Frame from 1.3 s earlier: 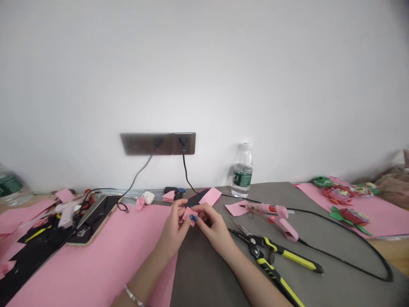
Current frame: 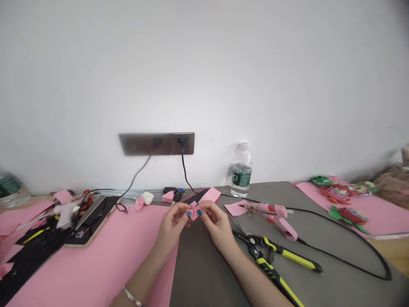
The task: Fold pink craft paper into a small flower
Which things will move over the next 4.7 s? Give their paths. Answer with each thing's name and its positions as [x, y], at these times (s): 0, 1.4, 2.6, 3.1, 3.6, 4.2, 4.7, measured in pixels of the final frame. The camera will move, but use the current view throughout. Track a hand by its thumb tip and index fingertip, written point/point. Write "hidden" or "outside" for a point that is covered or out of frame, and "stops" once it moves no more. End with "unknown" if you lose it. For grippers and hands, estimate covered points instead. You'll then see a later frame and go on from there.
left hand: [190, 212]/[192, 211] [191, 214]/[191, 213] [192, 217]/[185, 222] [191, 217]/[185, 221] [193, 221]/[187, 226] [194, 216]/[185, 219] [193, 216]/[195, 211]
right hand: [199, 210]/[196, 210] [196, 214]/[192, 207] [197, 214]/[194, 207] [200, 212]/[194, 209] [201, 217]/[198, 213] [205, 214]/[198, 208] [203, 216]/[200, 218]

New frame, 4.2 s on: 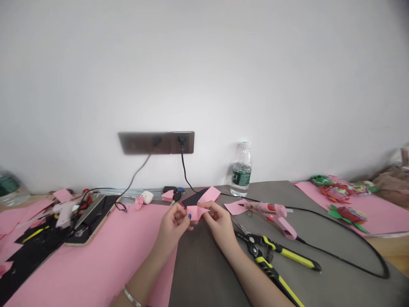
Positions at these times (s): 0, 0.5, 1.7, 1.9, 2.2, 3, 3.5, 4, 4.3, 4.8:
small folded pink paper: [195, 212] [192, 212] [187, 211] [187, 211] [186, 211] [191, 219] [189, 221] [190, 218] [190, 214] [189, 213]
left hand: [193, 215]/[184, 218] [192, 215]/[194, 210] [191, 212]/[192, 210] [190, 212]/[191, 208] [189, 211]/[191, 208] [197, 217]/[194, 218] [195, 214]/[192, 222] [190, 209]/[189, 222] [189, 210]/[192, 212] [191, 212]/[189, 216]
right hand: [204, 213]/[198, 207] [203, 215]/[199, 217] [200, 215]/[192, 215] [200, 215]/[192, 216] [200, 217]/[192, 217] [195, 211]/[197, 219] [195, 211]/[197, 219] [198, 212]/[200, 209] [191, 224]/[196, 220] [192, 219]/[193, 216]

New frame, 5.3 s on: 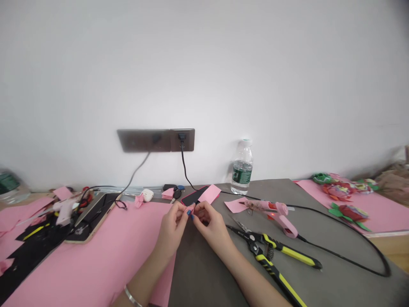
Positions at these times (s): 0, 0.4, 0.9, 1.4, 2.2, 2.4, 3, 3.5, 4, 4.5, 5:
left hand: [192, 210]/[192, 214] [189, 209]/[189, 214] [186, 205]/[186, 211] [186, 206]/[185, 213] [187, 213]/[188, 213] [190, 214]/[190, 217] [186, 208]/[185, 202] [187, 207]/[187, 206] [186, 207]/[186, 206] [190, 208]/[190, 211] [195, 214]/[189, 214]

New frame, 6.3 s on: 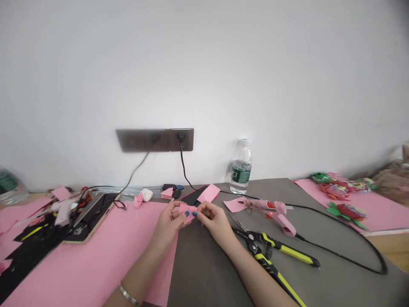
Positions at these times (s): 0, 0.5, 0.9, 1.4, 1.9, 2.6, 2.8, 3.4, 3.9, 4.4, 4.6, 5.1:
left hand: [191, 210]/[187, 207] [188, 209]/[187, 201] [190, 209]/[189, 203] [193, 211]/[189, 214] [192, 212]/[186, 221] [190, 211]/[187, 216] [191, 213]/[189, 216] [183, 213]/[189, 216] [178, 207]/[185, 199] [189, 209]/[185, 217] [192, 213]/[187, 221] [194, 215]/[191, 215]
right hand: [191, 212]/[197, 215] [193, 211]/[194, 216] [195, 208]/[196, 215] [193, 211]/[194, 217] [196, 209]/[198, 220] [192, 211]/[192, 218] [193, 211]/[194, 219] [194, 210]/[191, 213] [198, 207]/[197, 201] [195, 214]/[189, 206] [195, 214]/[191, 211] [196, 210]/[192, 206]

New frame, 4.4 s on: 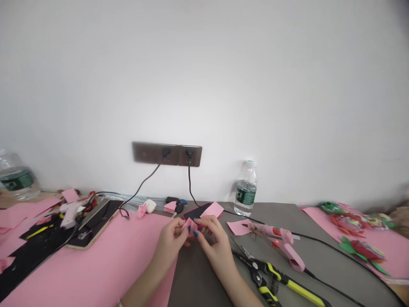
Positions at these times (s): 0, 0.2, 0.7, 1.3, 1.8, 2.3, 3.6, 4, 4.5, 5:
left hand: [193, 226]/[188, 234] [196, 230]/[190, 238] [198, 232]/[194, 232] [196, 228]/[194, 231] [194, 230]/[192, 236] [194, 226]/[193, 221] [193, 224]/[193, 225] [193, 225]/[195, 226] [190, 222]/[192, 222] [196, 228]/[195, 228]
right hand: [199, 231]/[193, 222] [198, 231]/[194, 228] [200, 227]/[196, 222] [200, 227]/[195, 222] [202, 233]/[201, 230] [205, 233]/[202, 231] [199, 231]/[192, 230] [198, 232]/[192, 232] [207, 225]/[201, 231] [198, 226]/[196, 230]

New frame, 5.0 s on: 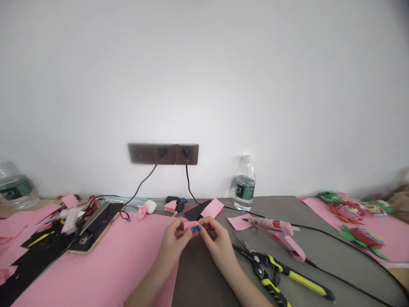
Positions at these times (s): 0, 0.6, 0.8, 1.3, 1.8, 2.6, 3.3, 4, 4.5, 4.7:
small folded pink paper: [192, 227] [192, 232] [192, 234] [193, 238] [197, 240] [191, 226] [192, 230] [191, 229] stops
left hand: [197, 226]/[196, 227] [194, 226]/[194, 222] [193, 225]/[193, 226] [194, 226]/[193, 231] [197, 228]/[192, 236] [192, 223]/[188, 230] [192, 225]/[192, 224] [190, 226]/[193, 225] [192, 229]/[193, 219] [188, 227]/[189, 216]
right hand: [198, 224]/[196, 228] [196, 225]/[197, 230] [197, 225]/[197, 232] [196, 226]/[197, 233] [198, 225]/[198, 232] [198, 234]/[198, 234] [192, 230]/[194, 228] [197, 229]/[194, 227] [198, 229]/[200, 230] [201, 231]/[197, 233]

